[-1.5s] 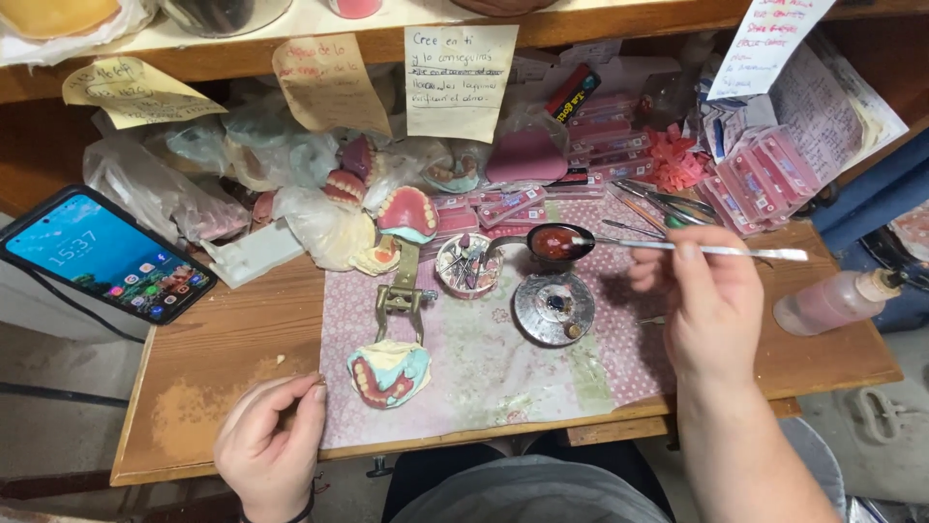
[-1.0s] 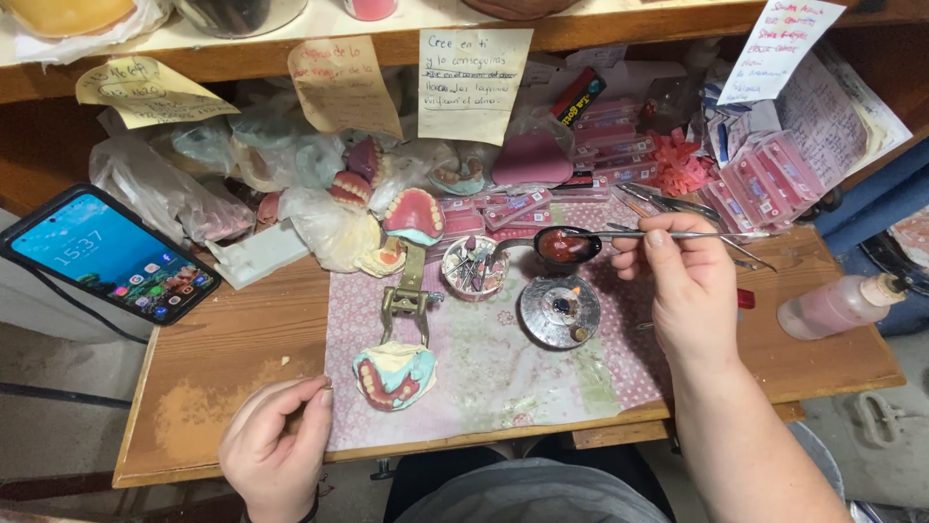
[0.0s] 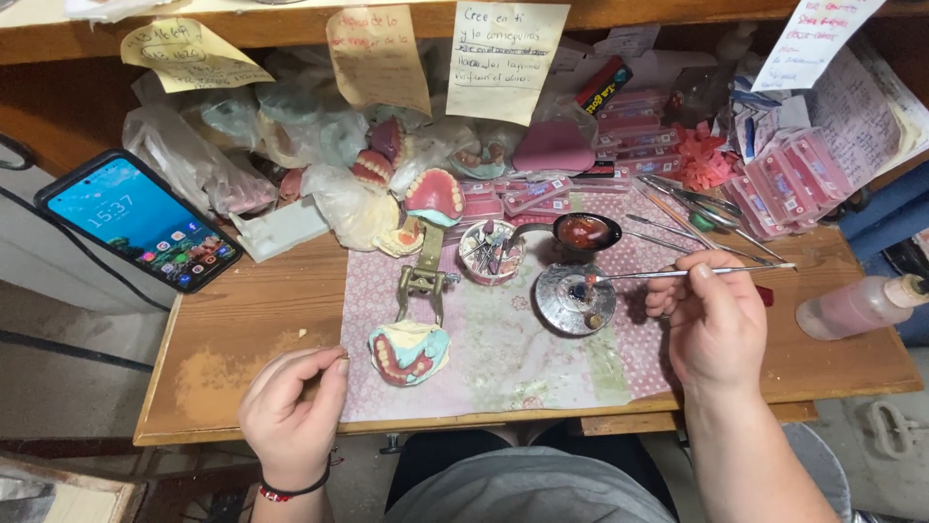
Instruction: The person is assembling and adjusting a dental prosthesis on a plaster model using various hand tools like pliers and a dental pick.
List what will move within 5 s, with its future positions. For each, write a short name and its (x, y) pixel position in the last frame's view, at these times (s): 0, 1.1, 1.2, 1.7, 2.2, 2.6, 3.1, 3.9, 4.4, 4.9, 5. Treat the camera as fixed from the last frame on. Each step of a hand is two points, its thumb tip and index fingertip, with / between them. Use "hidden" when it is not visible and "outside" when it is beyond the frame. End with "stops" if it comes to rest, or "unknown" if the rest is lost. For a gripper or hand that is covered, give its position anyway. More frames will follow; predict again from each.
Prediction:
double-ended metal wax spatula: (691, 272) (483, 433) (479, 433) (469, 437) (489, 427) (471, 431) (471, 433) (556, 418) (687, 321) (687, 318) (695, 311)
right hand: (696, 267)/(685, 264) (475, 442)/(465, 429) (473, 442)/(460, 428) (462, 438)/(453, 430) (486, 443)/(476, 431) (466, 437)/(454, 426) (464, 439)/(453, 428) (553, 424)/(545, 411) (687, 314)/(662, 306) (684, 310)/(660, 304) (691, 303)/(667, 298)

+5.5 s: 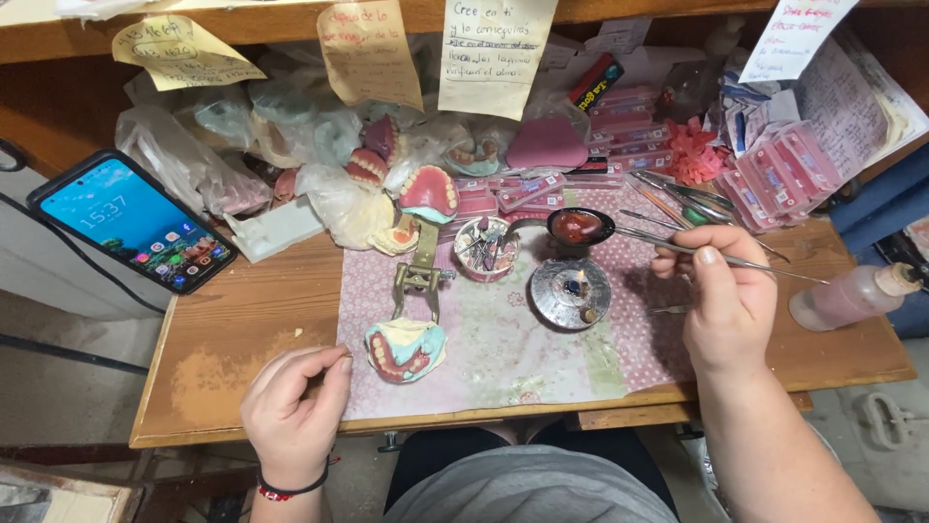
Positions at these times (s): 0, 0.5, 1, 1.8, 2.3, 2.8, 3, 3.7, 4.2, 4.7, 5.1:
double-ended metal wax spatula: (708, 256) (703, 297) (672, 332) (484, 430) (479, 433) (481, 435) (480, 434) (477, 435) (483, 434) (687, 290) (659, 292)
left hand: (345, 358)/(342, 357) (345, 358)/(342, 357) (345, 359)/(343, 359) (378, 383)/(376, 383) (378, 383)/(376, 383) (376, 383)/(374, 383) (376, 383)/(374, 383) (376, 384)/(376, 383) (376, 384)/(376, 383) (372, 388)/(372, 386) (390, 369)/(388, 370)
right hand: (701, 247)/(683, 242) (694, 285)/(672, 282) (662, 321)/(635, 305) (468, 429)/(457, 412) (467, 434)/(455, 419) (465, 432)/(455, 419) (463, 433)/(454, 417) (460, 431)/(450, 422) (472, 435)/(459, 422) (766, 461)/(687, 276) (678, 300)/(665, 295)

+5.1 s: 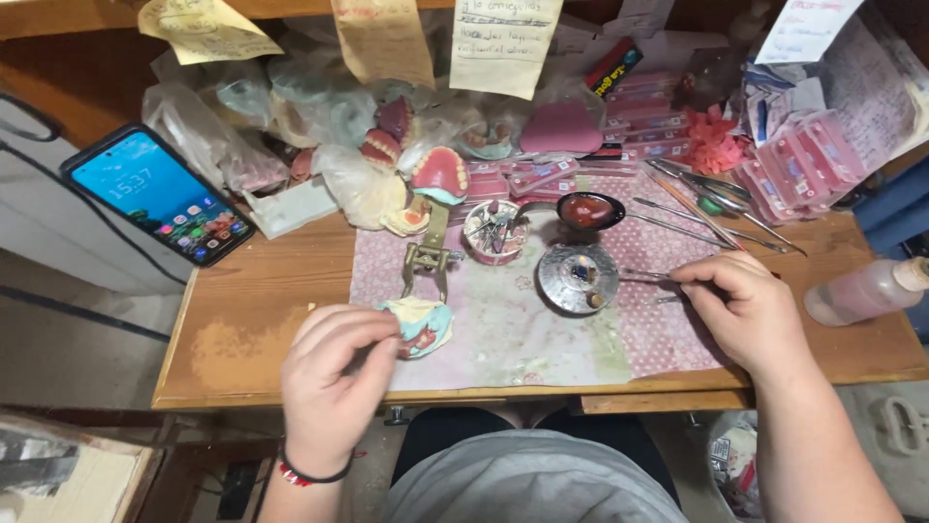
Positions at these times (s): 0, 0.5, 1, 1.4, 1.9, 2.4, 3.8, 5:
left hand: (398, 336)/(396, 337) (488, 361)/(492, 359) (472, 378)/(479, 372) (426, 382)/(432, 375) (403, 433)/(414, 422) (384, 374)/(398, 364) (429, 348)/(421, 327) (429, 349)/(420, 328)
right hand: (690, 285)/(677, 280) (587, 364)/(578, 354) (511, 347)/(504, 347) (444, 398)/(446, 393) (451, 416)/(454, 427) (459, 330)/(461, 336) (450, 327)/(444, 304) (441, 321)/(431, 308)

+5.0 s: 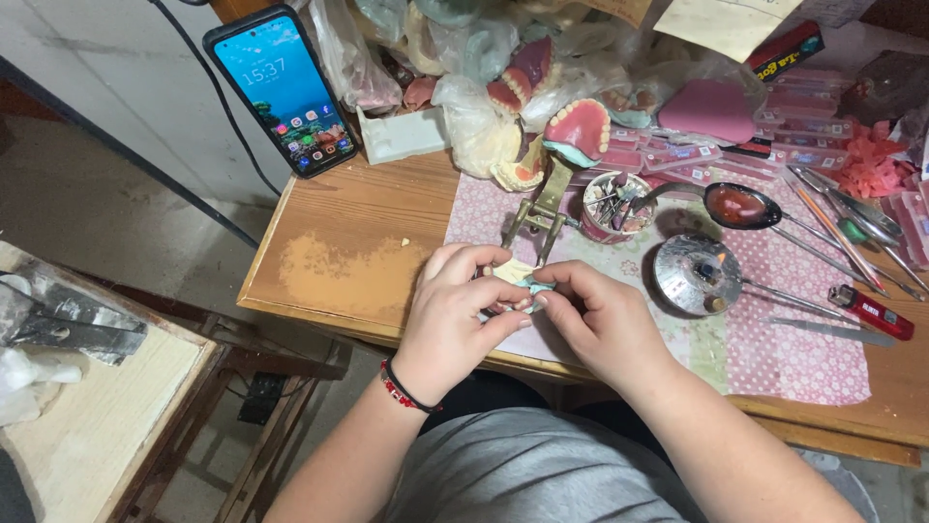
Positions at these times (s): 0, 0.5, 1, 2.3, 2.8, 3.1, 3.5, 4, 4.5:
left hand: (525, 318)/(523, 294) (525, 317)/(522, 297) (527, 315)/(524, 294) (536, 306)/(522, 301) (534, 303)/(521, 302) (533, 303)/(521, 304) (535, 300)/(520, 303) (536, 302)/(521, 304) (538, 315)/(521, 298)
right hand: (544, 292)/(536, 276) (543, 298)/(537, 280) (546, 295)/(537, 278) (547, 281)/(535, 275) (548, 280)/(537, 281) (554, 275)/(536, 274) (551, 281)/(534, 274) (548, 283)/(535, 281) (565, 281)/(545, 266)

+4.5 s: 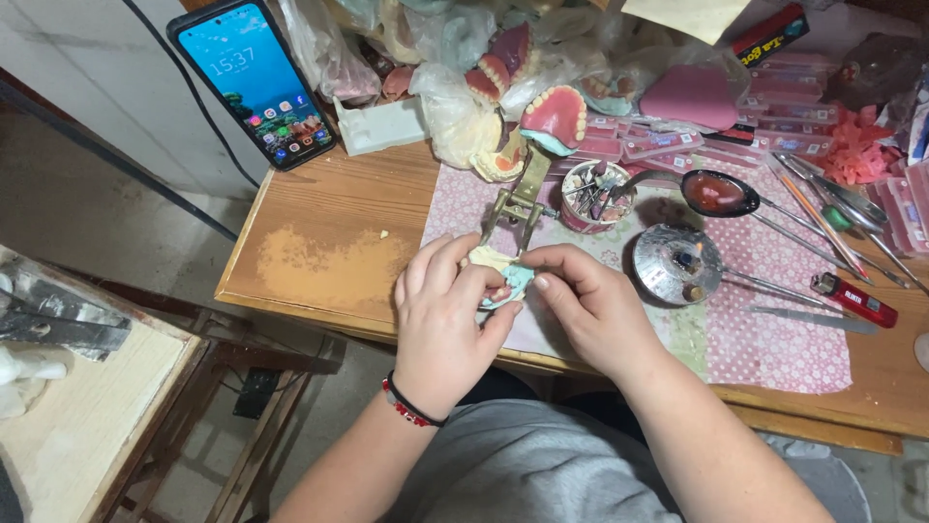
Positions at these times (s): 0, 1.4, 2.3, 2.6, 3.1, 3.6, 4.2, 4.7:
slim dark metal dental carver: (833, 238) (872, 268) (559, 238) (554, 251) (553, 263) (553, 267) (557, 278) (567, 261)
left hand: (515, 305)/(497, 289) (505, 307)/(489, 290) (493, 286)/(473, 290) stops
right hand: (541, 271)/(522, 257) (900, 267)/(821, 259) (511, 274)/(512, 264) (510, 279)/(504, 272) (511, 287)/(504, 277) (508, 285)/(504, 281) (513, 287)/(508, 291) (523, 281)/(523, 278)

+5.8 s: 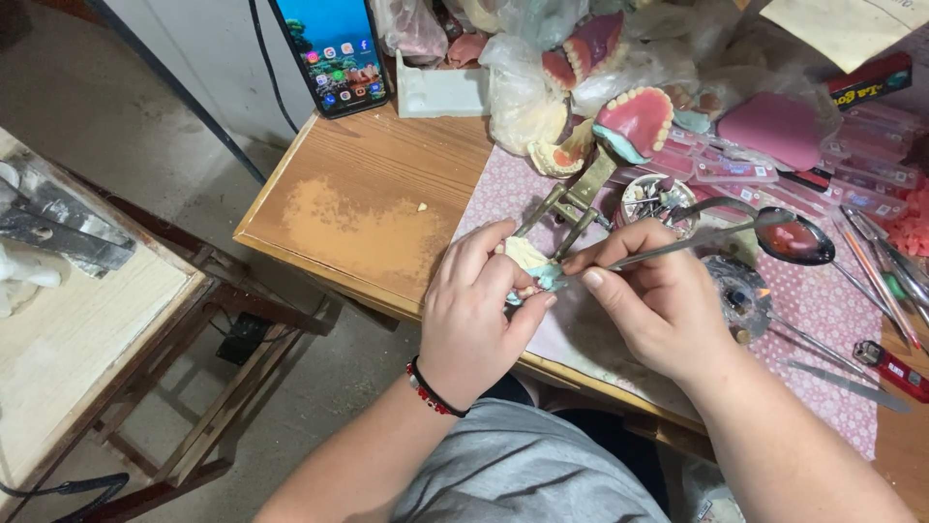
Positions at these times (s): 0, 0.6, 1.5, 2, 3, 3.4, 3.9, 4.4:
slim dark metal dental carver: (668, 248) (667, 241) (671, 235) (659, 319) (614, 304) stops
right hand: (588, 271)/(602, 268) (584, 271)/(605, 268) (589, 268)/(609, 257) (608, 261)/(592, 259) (558, 277)/(586, 276) stops

